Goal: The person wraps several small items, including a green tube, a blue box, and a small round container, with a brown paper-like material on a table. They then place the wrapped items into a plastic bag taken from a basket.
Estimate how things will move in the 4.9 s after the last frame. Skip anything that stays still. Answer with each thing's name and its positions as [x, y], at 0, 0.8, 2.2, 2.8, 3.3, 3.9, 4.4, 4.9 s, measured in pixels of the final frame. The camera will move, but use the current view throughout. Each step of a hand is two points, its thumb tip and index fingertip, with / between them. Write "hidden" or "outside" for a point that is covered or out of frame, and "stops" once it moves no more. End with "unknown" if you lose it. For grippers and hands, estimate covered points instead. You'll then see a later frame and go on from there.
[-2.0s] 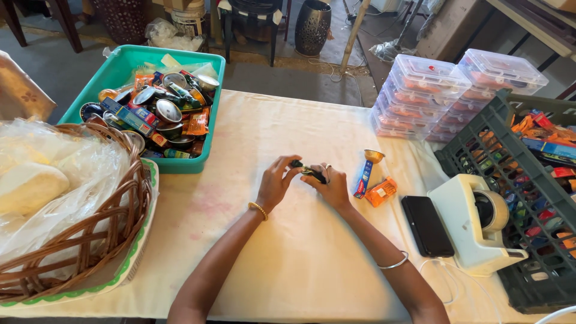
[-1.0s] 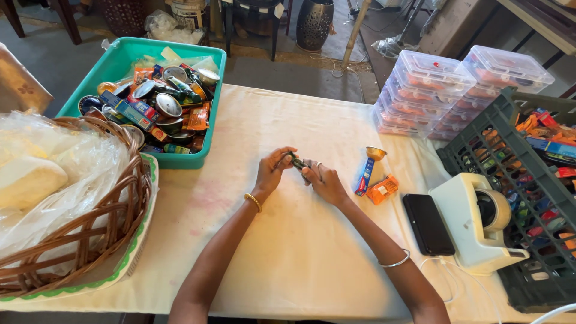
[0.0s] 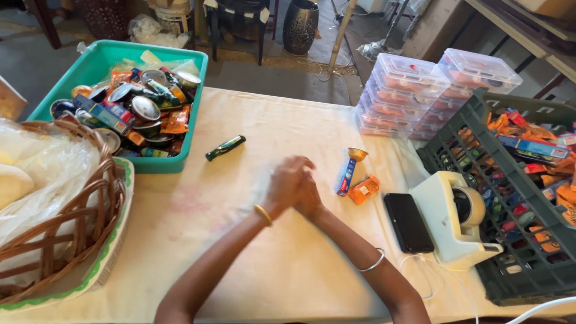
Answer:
blue and red toothpaste box: [347, 177] [309, 139] [297, 163] [291, 165] [287, 165] [288, 162] [294, 162] [285, 164]
left hand: [309, 174]/[311, 170] [300, 153]/[295, 142] [282, 173]/[279, 165] [279, 160]/[279, 158] [286, 169]/[282, 159] [283, 166]/[278, 153] [286, 169]/[279, 169] [285, 167]/[277, 150]
right hand: [285, 188]/[281, 177] [289, 177]/[290, 170] [288, 181]/[281, 158] [297, 172]/[293, 153] [307, 167]/[304, 151] [302, 167]/[296, 148] [291, 173]/[284, 156] [297, 171]/[287, 150]

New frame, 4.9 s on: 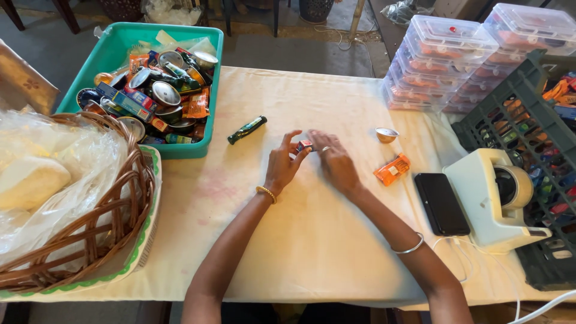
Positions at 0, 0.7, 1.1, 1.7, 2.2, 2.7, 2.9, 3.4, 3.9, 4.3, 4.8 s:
left hand: [309, 148]/[300, 131] [303, 148]/[300, 135] [306, 149]/[295, 126] [310, 150]/[302, 151] [315, 155]/[305, 138] [310, 149]/[306, 143] [312, 154]/[306, 143] [310, 151]/[297, 128] [308, 147]/[302, 152] [313, 155]/[308, 142] [309, 155]/[304, 139]
right hand: [322, 152]/[312, 130] [325, 151]/[318, 131] [324, 155]/[312, 132] [317, 157]/[310, 135] [333, 155]/[321, 132] [330, 154]/[327, 131] [330, 152]/[328, 130] [329, 155]/[321, 134] [315, 161]/[305, 143] [335, 149]/[331, 129] [320, 162]/[308, 137]

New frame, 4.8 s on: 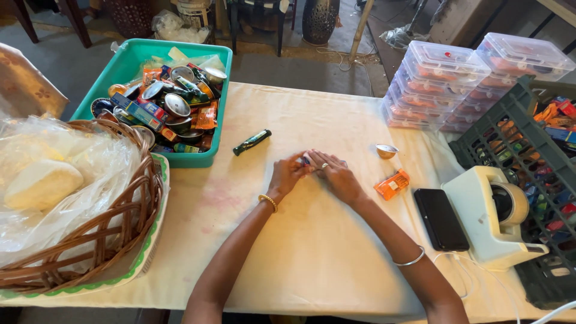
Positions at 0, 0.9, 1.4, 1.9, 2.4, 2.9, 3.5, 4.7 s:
small brown cloth: hidden hidden hidden [337, 160] hidden hidden [332, 169] [325, 173]
left hand: [311, 167]/[306, 151] [307, 165]/[292, 138] [312, 164]/[307, 152] [312, 162]/[311, 154] [310, 160]/[309, 156] [298, 151]/[302, 156] [308, 158]/[313, 153] [311, 166]/[308, 153]
right hand: [322, 174]/[311, 149] [321, 171]/[306, 154] [317, 168]/[309, 150] [337, 161]/[338, 141] [325, 168]/[321, 148] [329, 168]/[316, 150] [333, 162]/[333, 154] [326, 163]/[326, 153]

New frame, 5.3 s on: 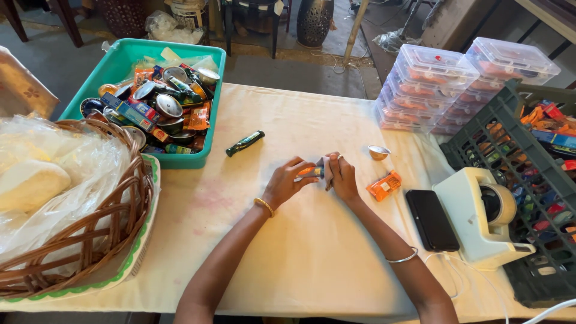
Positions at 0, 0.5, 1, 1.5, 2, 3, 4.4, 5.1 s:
blue and red toothpaste box: [308, 172] [309, 171] [297, 158] [306, 168] [312, 175] [307, 173] [301, 168] [311, 162]
small brown cloth: [328, 173] [325, 173] [315, 176] [315, 152] hidden hidden hidden hidden
left hand: [318, 179]/[313, 164] [316, 179]/[314, 165] [309, 165]/[305, 155] [311, 170]/[307, 164] [319, 181]/[312, 170] [313, 178]/[308, 174] [308, 172]/[300, 162] [301, 173]/[292, 140]
right hand: [333, 155]/[326, 159] [331, 155]/[321, 162] [320, 159]/[316, 156] [308, 172]/[314, 151] [326, 161]/[324, 146] [314, 170]/[316, 160] [313, 167]/[309, 155] [311, 171]/[297, 156]

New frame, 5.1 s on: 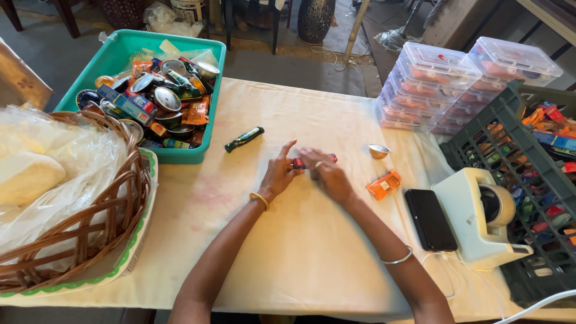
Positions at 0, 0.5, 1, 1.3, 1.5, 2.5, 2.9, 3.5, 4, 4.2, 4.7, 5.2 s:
blue and red toothpaste box: [313, 161] [314, 159] [308, 156] [316, 158] [309, 157] [315, 164] [310, 161] [303, 159] [296, 153] [300, 153] [285, 142] [307, 171]
small brown cloth: hidden hidden [324, 164] [324, 166] [324, 167] [326, 166] [327, 166] [311, 172] [310, 174] [319, 170] [311, 165] [318, 175]
left hand: [302, 172]/[294, 138] [301, 159]/[297, 147] [300, 159]/[298, 148] [302, 155]/[300, 155] [302, 157]/[298, 153] [306, 174]/[314, 167] [307, 167]/[307, 158] [302, 156]/[300, 150] [283, 144]/[287, 137] [288, 145]/[291, 137] [296, 151]/[296, 139] [310, 173]/[305, 168]
right hand: [313, 170]/[300, 154] [316, 171]/[302, 149] [327, 164]/[322, 144] [315, 168]/[308, 145] [324, 166]/[320, 144] [331, 157]/[325, 156] [327, 155]/[322, 151] [309, 170]/[311, 149] [310, 165]/[310, 160] [322, 154]/[316, 157] [312, 164]/[311, 154] [312, 173]/[312, 152]

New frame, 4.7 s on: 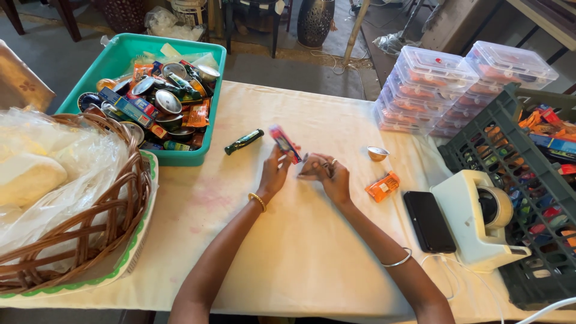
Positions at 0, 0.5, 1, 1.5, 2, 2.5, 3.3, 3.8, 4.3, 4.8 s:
blue and red toothpaste box: [285, 145] [306, 173] [315, 175] [313, 173] [299, 152] [263, 148] stops
small round foil-lidded container: [378, 154] [378, 154] [378, 154] [378, 154] [378, 154] [377, 156] [311, 158] [312, 165] [306, 163] [305, 160]
small brown cloth: [311, 168] [317, 178] [330, 172] [324, 169] [344, 158] [359, 156] [312, 168] [319, 170] [313, 170] [313, 167]
left hand: [296, 153]/[296, 142] [309, 176]/[305, 171] [321, 184]/[315, 172] [315, 182]/[308, 170] [300, 164]/[292, 156] [291, 163]/[291, 151] [305, 159]/[307, 152] [309, 163]/[313, 155] [302, 157]/[304, 152] [300, 157]/[305, 152]
right hand: [312, 166]/[311, 157] [312, 176]/[312, 155] [337, 157]/[332, 169] [325, 162]/[326, 154] [354, 150]/[351, 149] [355, 161]/[372, 145] [315, 165]/[319, 153] [324, 166]/[327, 159] [317, 167]/[320, 158] [316, 168]/[316, 156]

